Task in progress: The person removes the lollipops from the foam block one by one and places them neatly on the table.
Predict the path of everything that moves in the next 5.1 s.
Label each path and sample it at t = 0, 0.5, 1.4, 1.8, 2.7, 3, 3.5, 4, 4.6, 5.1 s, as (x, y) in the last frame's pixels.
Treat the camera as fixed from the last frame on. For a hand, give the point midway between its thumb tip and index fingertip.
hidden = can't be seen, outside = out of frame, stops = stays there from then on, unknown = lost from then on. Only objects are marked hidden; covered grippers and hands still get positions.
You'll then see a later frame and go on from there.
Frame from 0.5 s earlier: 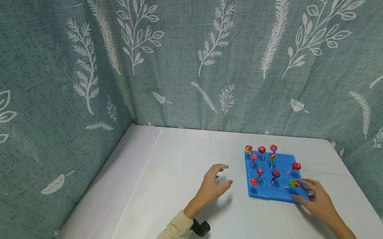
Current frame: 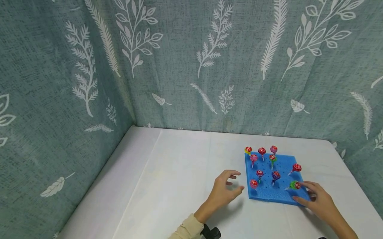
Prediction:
pink lollipop: (254, 185) (254, 185) (260, 183) (259, 180) (246, 166) (242, 160) (238, 154) (236, 152) (234, 148) (231, 148)
left hand: (237, 179) (248, 180) (257, 181) (256, 178) (244, 163) (240, 158) (236, 152) (234, 149) (231, 146) (228, 145)

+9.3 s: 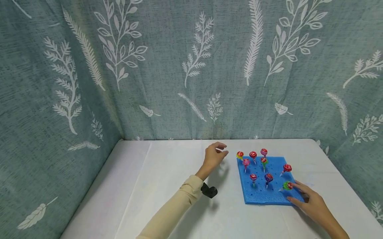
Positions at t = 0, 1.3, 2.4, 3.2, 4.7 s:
purple lollipop with green stick: (253, 178) (253, 178) (253, 178) (255, 178) (244, 164)
left hand: (222, 149) (235, 160) (245, 171) (253, 178) (242, 163)

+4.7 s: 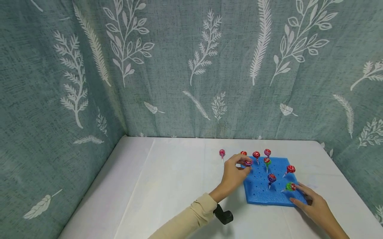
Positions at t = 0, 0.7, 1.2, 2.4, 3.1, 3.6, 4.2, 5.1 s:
purple lollipop with green stick: (248, 164) (236, 159) (230, 154) (218, 147) (211, 148) (210, 149) stops
left hand: (246, 163) (234, 157) (229, 152) (217, 146) (209, 146) (207, 148) stops

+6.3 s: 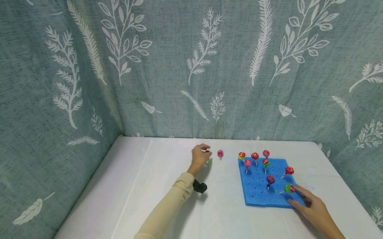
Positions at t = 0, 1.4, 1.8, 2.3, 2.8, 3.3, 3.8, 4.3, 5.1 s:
pink lollipop: (248, 164) (248, 164) (248, 164) (248, 164) (248, 163) (251, 163) (251, 163) (250, 159) (242, 156)
left hand: (205, 150) (225, 155) (232, 159) (238, 162) (244, 161) (248, 161) (248, 161) (248, 157) (238, 153)

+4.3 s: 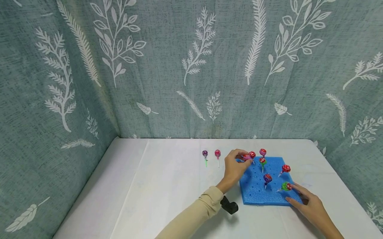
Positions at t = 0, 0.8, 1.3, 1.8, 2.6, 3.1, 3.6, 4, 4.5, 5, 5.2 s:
pink lollipop: (247, 158) (238, 155) (230, 153) (224, 151) (213, 150) (206, 149) (201, 150) (196, 151) stops
left hand: (245, 156) (235, 152) (228, 150) (221, 149) (210, 148) (203, 147) (197, 146) (193, 148) stops

